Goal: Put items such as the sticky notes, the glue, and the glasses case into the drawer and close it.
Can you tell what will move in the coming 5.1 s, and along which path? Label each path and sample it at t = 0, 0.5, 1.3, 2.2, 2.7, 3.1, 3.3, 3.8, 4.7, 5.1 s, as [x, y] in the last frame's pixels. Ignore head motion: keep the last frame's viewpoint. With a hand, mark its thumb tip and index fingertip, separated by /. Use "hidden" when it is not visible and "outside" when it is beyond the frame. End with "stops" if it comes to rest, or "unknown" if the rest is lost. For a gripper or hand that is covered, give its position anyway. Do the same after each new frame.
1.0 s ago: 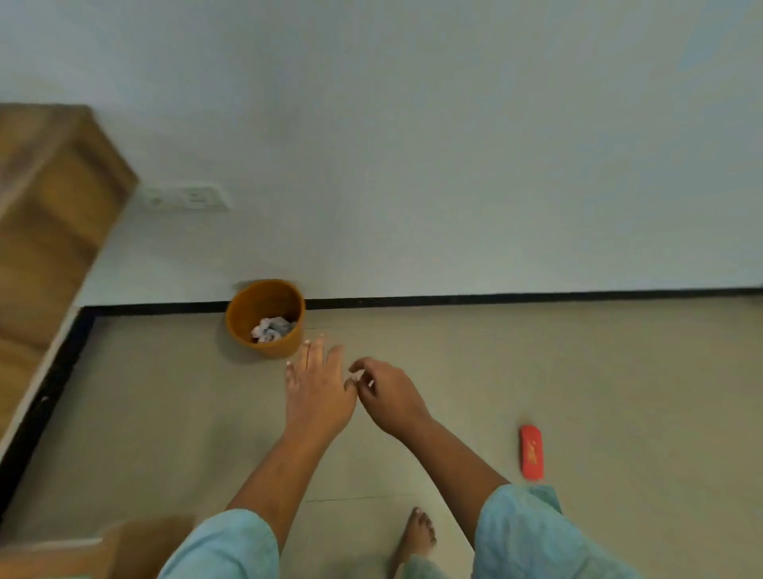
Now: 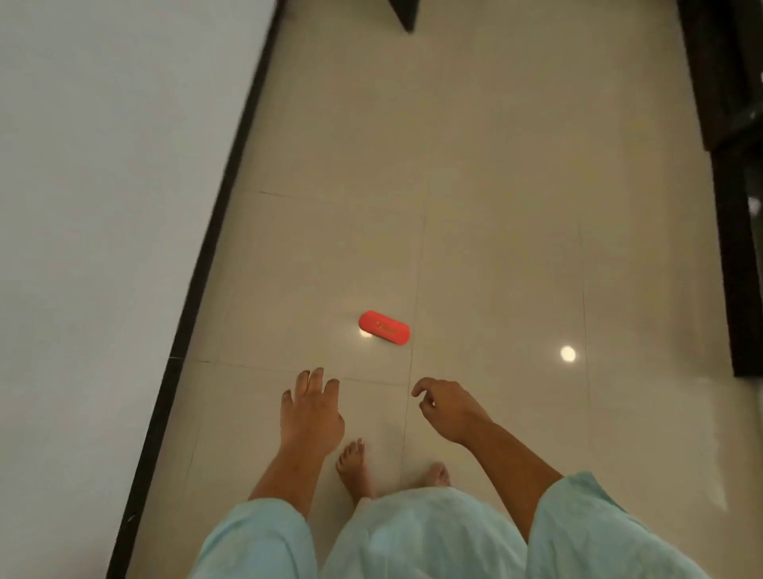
red glasses case: [384, 327] [384, 327] [408, 369] [505, 455] [546, 477] [689, 562] outside outside outside outside
dark patterned zip wallet: hidden [575, 497] [575, 497] [578, 505] [569, 494] outside outside hidden hidden hidden
left hand: [337, 407]/[337, 372] [388, 359]/[393, 338] [420, 381]/[414, 356] [527, 469]/[522, 439] [571, 483]/[558, 479] [728, 577]/[715, 571] outside unknown
right hand: [428, 399]/[413, 394] [491, 442]/[481, 434] [479, 437]/[474, 428] [551, 512]/[589, 497] [548, 478]/[560, 495] [700, 557]/[694, 560] outside unknown

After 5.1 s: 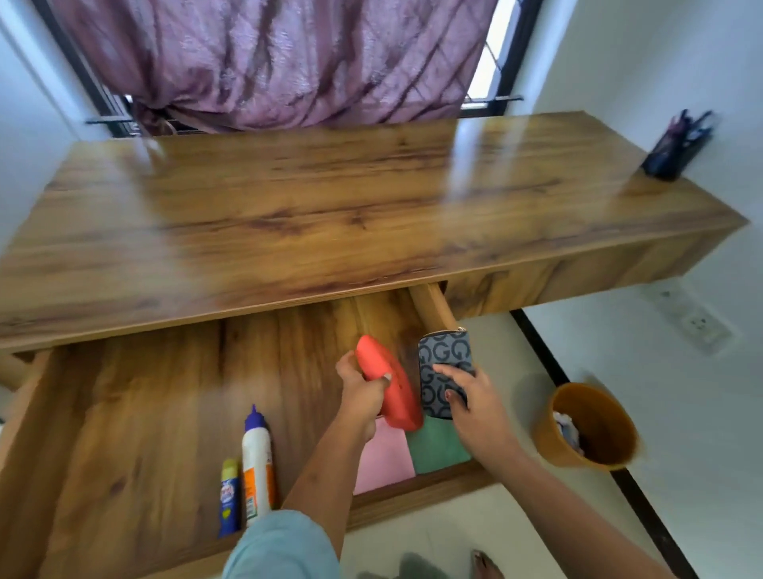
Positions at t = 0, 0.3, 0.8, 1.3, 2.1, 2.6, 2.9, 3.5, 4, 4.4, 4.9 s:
red glasses case: [389, 382] [411, 364] [415, 363] [421, 362] [416, 344] [416, 344] [420, 357] [420, 357] [420, 357] [420, 357] hidden
dark patterned zip wallet: [446, 372] [446, 361] [436, 329] [358, 385] [362, 367] [361, 372] [360, 381] [360, 381] [360, 381] [360, 381] hidden
wooden desk drawer: [232, 436] [232, 436] [232, 436] [232, 436] [232, 436] [232, 436] [232, 436] [252, 468] [252, 474] [253, 414] [247, 356]
left hand: [385, 376]/[355, 350] [405, 364]/[386, 343] [405, 389]/[402, 359] [352, 390]/[331, 381] [348, 383]/[344, 356] [362, 399]/[345, 362] [350, 412]/[340, 375] [338, 509]/[333, 478] [348, 545]/[300, 482] [330, 445]/[292, 391] [290, 337]/[267, 278]
right hand: [450, 391]/[431, 366] [439, 384]/[433, 351] [422, 373]/[423, 322] [405, 405]/[408, 341] [429, 385]/[411, 348] [428, 392]/[410, 348] [405, 414]/[397, 363] [374, 521]/[368, 474] [467, 539]/[436, 469] [431, 452]/[409, 385] [402, 317]/[394, 272]

